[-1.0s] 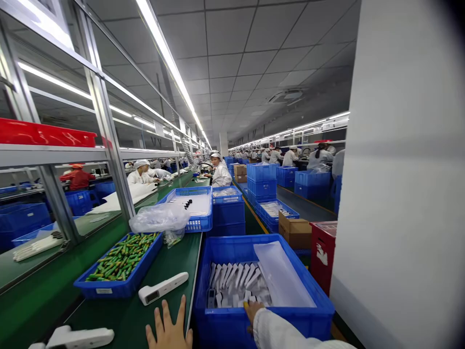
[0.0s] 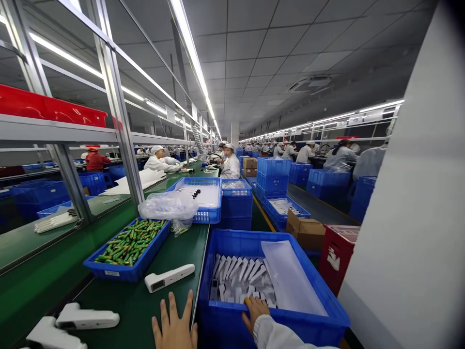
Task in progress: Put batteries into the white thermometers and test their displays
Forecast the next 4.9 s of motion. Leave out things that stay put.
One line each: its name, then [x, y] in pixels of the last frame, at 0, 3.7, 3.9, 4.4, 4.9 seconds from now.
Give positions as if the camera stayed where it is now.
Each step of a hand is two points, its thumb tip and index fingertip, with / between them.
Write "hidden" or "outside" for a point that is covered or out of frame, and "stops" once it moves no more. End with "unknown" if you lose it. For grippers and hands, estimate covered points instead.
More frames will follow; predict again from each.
white infrared thermometer: [170, 277] [169, 295] [168, 294] [159, 295] [148, 295]
left hand: [184, 320]/[190, 291] [159, 317]/[165, 297] [158, 317]/[162, 301] unknown
right hand: [246, 312]/[243, 303] [174, 270]/[170, 272] [169, 246]/[164, 241] [131, 235]/[134, 230] [123, 241]/[125, 239]

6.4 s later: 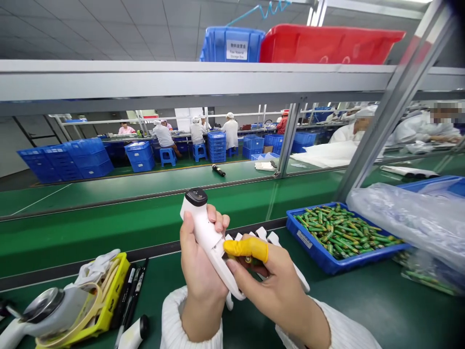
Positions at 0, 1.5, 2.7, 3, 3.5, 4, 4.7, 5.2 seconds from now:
white infrared thermometer: [211, 242] [216, 233] [220, 269] [225, 235] [233, 254] [229, 250] [226, 237] [239, 247]
white infrared thermometer: [292, 267] [292, 267] [294, 221] [305, 218] [281, 240] [281, 240] [270, 223] [275, 235]
green and gold batteries: [246, 259] [225, 256] [224, 285] hidden hidden hidden hidden hidden
left hand: [187, 208]/[209, 220] [217, 203]/[215, 202] [225, 259]/[211, 238] [229, 224]/[225, 215] [244, 236]/[233, 209] [237, 232]/[223, 203] [234, 223]/[215, 197] [248, 245]/[211, 195]
right hand: [228, 262]/[222, 252] [223, 264]/[230, 259] [281, 212]/[279, 213] [287, 204]/[277, 201] [272, 234]/[264, 228] [270, 228]/[265, 233] [261, 230]/[252, 212] [279, 242]/[254, 237]

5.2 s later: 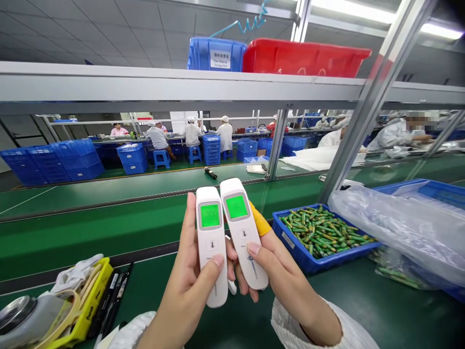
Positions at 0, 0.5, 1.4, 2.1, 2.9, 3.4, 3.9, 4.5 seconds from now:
white infrared thermometer: [211, 246] [211, 248] hidden [190, 246] [197, 247] [202, 247] [206, 244] [204, 243]
white infrared thermometer: [243, 234] [243, 234] [249, 233] [219, 236] [227, 240] [230, 240] [239, 238] [236, 240]
right hand: [248, 241]/[229, 237] [247, 241]/[233, 246] [248, 238]/[234, 221] [220, 258]/[213, 266] [203, 299]/[200, 278] [199, 297]/[195, 264] [212, 284]/[203, 243] [207, 278]/[202, 247]

